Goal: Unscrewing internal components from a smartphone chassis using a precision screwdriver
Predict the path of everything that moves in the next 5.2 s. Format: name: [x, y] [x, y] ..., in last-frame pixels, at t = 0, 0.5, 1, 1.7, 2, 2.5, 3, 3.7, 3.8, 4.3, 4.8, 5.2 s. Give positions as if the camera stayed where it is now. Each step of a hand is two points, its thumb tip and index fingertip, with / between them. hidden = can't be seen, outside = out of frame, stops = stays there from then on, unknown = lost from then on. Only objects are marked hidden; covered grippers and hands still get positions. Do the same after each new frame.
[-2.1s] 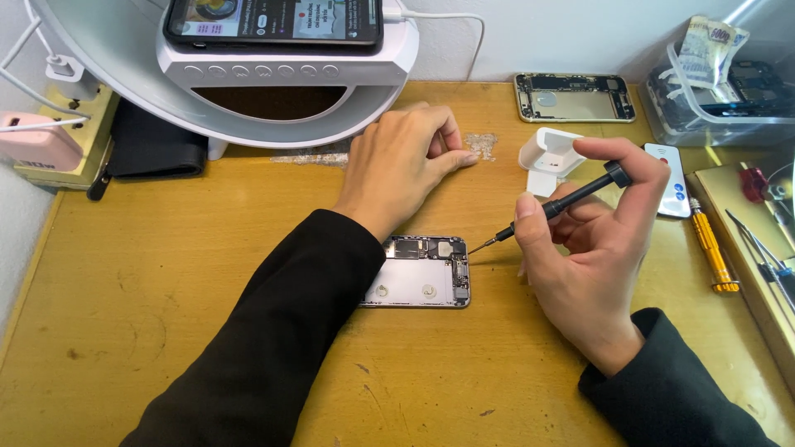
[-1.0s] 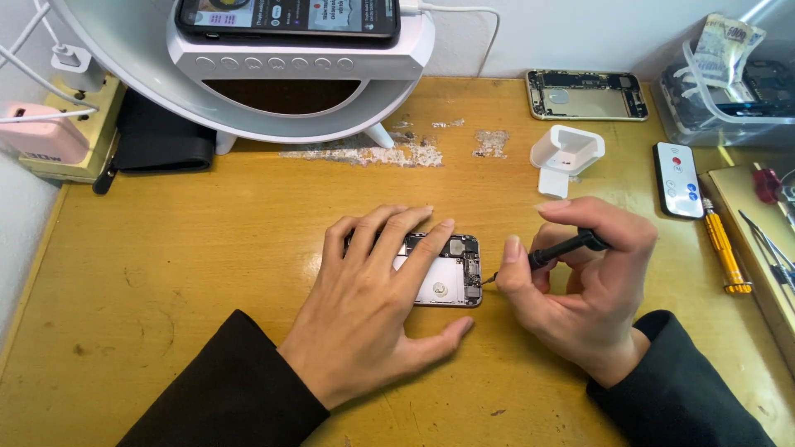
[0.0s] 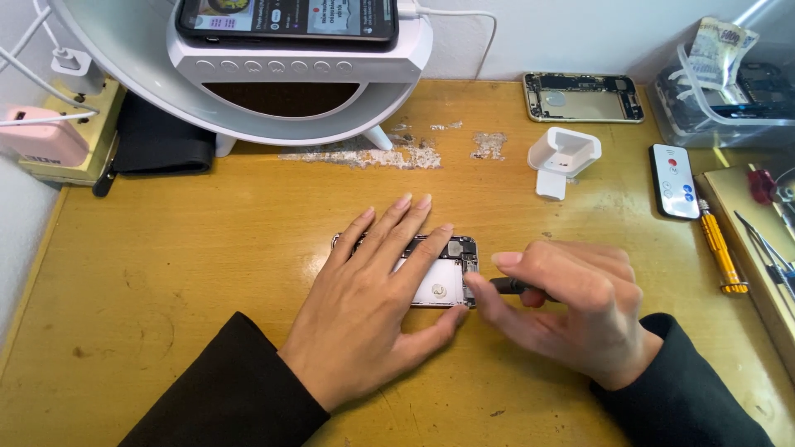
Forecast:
black precision screwdriver: [512, 286] [534, 276] [539, 267] [533, 274] [524, 277] [539, 268] [535, 262] [521, 271] [508, 277] stops
left hand: [457, 313]/[447, 232] [460, 313]/[448, 232] [460, 309]/[447, 234] [459, 308]/[446, 234] [458, 309]/[446, 236] [455, 301]/[454, 256] [450, 286]/[422, 287] [454, 294]/[420, 288] [453, 292]/[422, 289] [458, 297]/[415, 295] [459, 307]/[422, 296] [453, 298]/[428, 295]
right hand: [470, 278]/[502, 271] [494, 263]/[521, 245] [498, 249]/[532, 225] [493, 260]/[520, 238] [494, 278]/[510, 241] [509, 256]/[563, 226] [505, 253]/[555, 224] [480, 260]/[528, 231] [456, 273]/[520, 241] [484, 283]/[503, 252] [499, 288]/[512, 242] [464, 279]/[504, 246]

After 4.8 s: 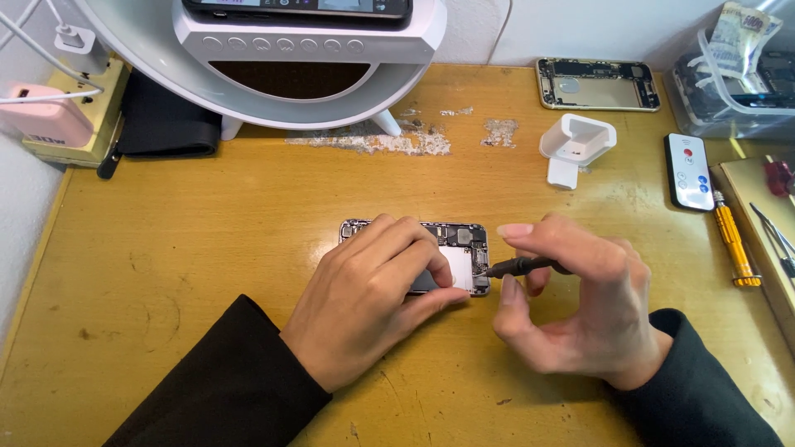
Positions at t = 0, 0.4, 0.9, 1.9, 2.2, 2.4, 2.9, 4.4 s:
black precision screwdriver: [522, 266] [519, 270] [556, 274] [535, 272] [535, 272] [532, 271] [527, 284] [529, 283]
left hand: [469, 295]/[432, 283] [464, 286]/[438, 283] [472, 297]/[438, 289] [458, 278]/[446, 274] [441, 257]/[444, 254] [435, 247]/[435, 240] [433, 242]/[432, 230] [450, 275]/[438, 237]
right hand: [511, 276]/[527, 229] [475, 267]/[518, 233] [506, 258]/[594, 233] [499, 252]/[549, 229] [494, 256]/[532, 226] [494, 254]/[539, 228] [491, 267]/[509, 257] [496, 271]/[533, 253]

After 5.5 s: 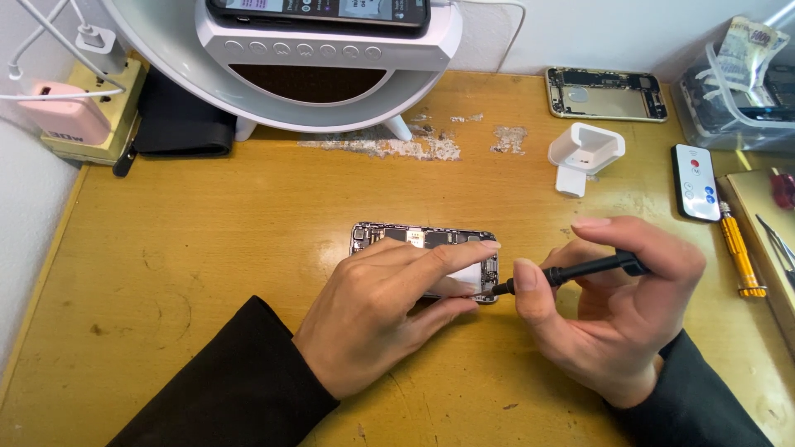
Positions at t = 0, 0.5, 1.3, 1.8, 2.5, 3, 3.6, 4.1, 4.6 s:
black precision screwdriver: [559, 276] [613, 213] [603, 195] [606, 197] [690, 181] [665, 195] [593, 224] [623, 233] [566, 233]
open silver smartphone chassis: [425, 262] [430, 264] [430, 264] [430, 264] [422, 264] [415, 272] [453, 270] [468, 256] [461, 250]
white plastic phone stand: [585, 154] [585, 154] [585, 154] [585, 154] [585, 154] [550, 191] [466, 215] stops
left hand: [478, 305]/[489, 251] [479, 260]/[492, 222] [523, 170]/[518, 138] [525, 170]/[518, 142] [407, 319]/[398, 225] [394, 314]/[386, 261] [422, 288]/[396, 270] [443, 277]/[414, 230] [423, 245]/[449, 217]
right hand: [526, 261]/[599, 228] [595, 182]/[663, 166] [584, 171]/[640, 151] [590, 178]/[640, 148] [602, 166]/[614, 118] [569, 210]/[573, 167] [558, 194]/[514, 179] [613, 189]/[663, 147] [523, 231]/[586, 181]

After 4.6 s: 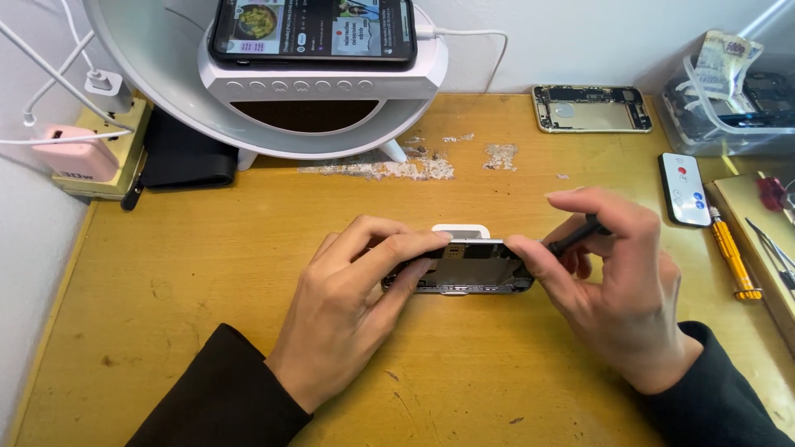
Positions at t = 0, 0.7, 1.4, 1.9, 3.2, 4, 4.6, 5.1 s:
black precision screwdriver: [559, 247] [567, 247] [563, 244] [542, 252] [537, 220] [457, 229] [510, 208] [554, 216]
open silver smartphone chassis: [460, 267] [461, 266] [461, 266] [463, 267] [456, 249] [451, 242] stops
left hand: [422, 265]/[445, 238] [420, 266]/[443, 239] [420, 265]/[443, 237] [420, 263]/[439, 239] [420, 246]/[437, 217] [421, 246]/[428, 221] [420, 244]/[435, 214] [415, 244]/[436, 209]
right hand: [517, 246]/[574, 197] [533, 239]/[580, 198] [536, 239]/[570, 200] [566, 220]/[535, 188] [532, 194]/[529, 147] [483, 230]/[489, 205] [504, 228]/[518, 205] [515, 231]/[530, 211]

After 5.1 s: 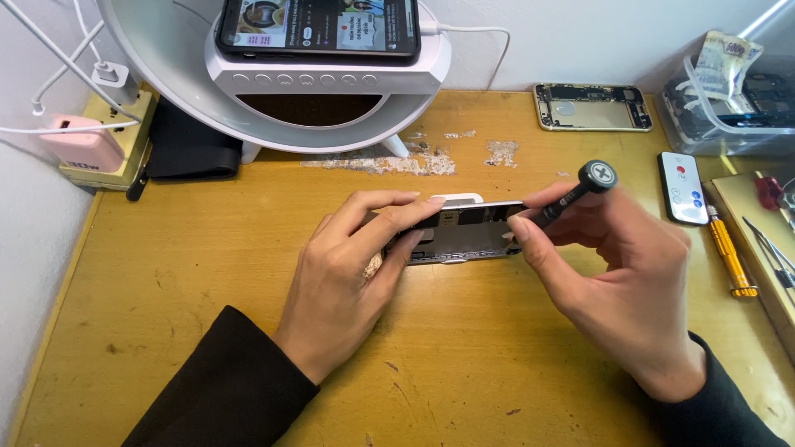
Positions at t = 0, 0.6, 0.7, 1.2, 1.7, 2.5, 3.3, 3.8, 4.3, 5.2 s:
black precision screwdriver: [553, 211] [542, 221] [542, 221] [541, 229] [549, 223] [533, 224] [511, 203] stops
left hand: [416, 237]/[437, 203] [413, 236]/[437, 203] [411, 236]/[437, 203] [455, 271]/[454, 266] [446, 264]/[440, 265] [445, 263]/[435, 267] [437, 255]/[426, 270] stops
right hand: [515, 225]/[530, 206] [506, 228]/[522, 217] [506, 226]/[522, 218] [504, 246]/[523, 221] [508, 234]/[589, 164] [501, 232]/[553, 173] [502, 178]/[519, 129] [506, 177]/[531, 125] [511, 174]/[535, 124] [512, 172]/[536, 123]

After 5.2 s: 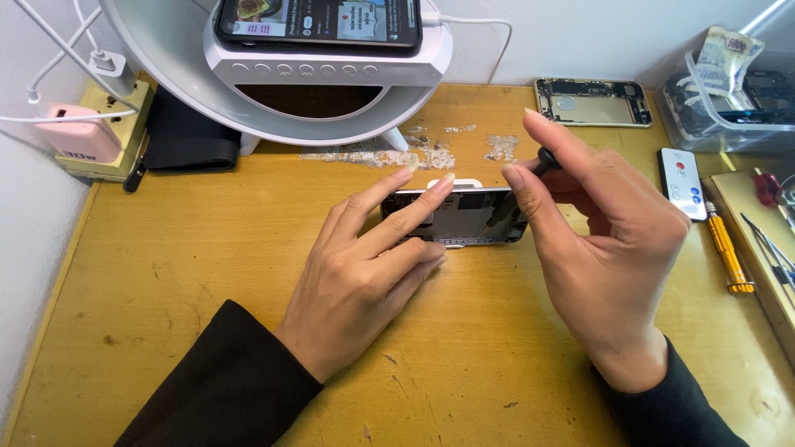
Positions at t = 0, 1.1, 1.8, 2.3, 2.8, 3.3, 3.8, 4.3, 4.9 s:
left hand: [440, 250]/[423, 263] [449, 265]/[421, 273] [452, 266]/[421, 278] [456, 264]/[427, 271] [452, 263]/[426, 269] stops
right hand: [513, 166]/[537, 116] [493, 174]/[506, 129] [522, 168]/[529, 116] [524, 166]/[535, 115] [522, 166]/[535, 117] [509, 173]/[521, 125] [517, 167]/[534, 121] [512, 171]/[527, 125] [521, 167]/[535, 123]

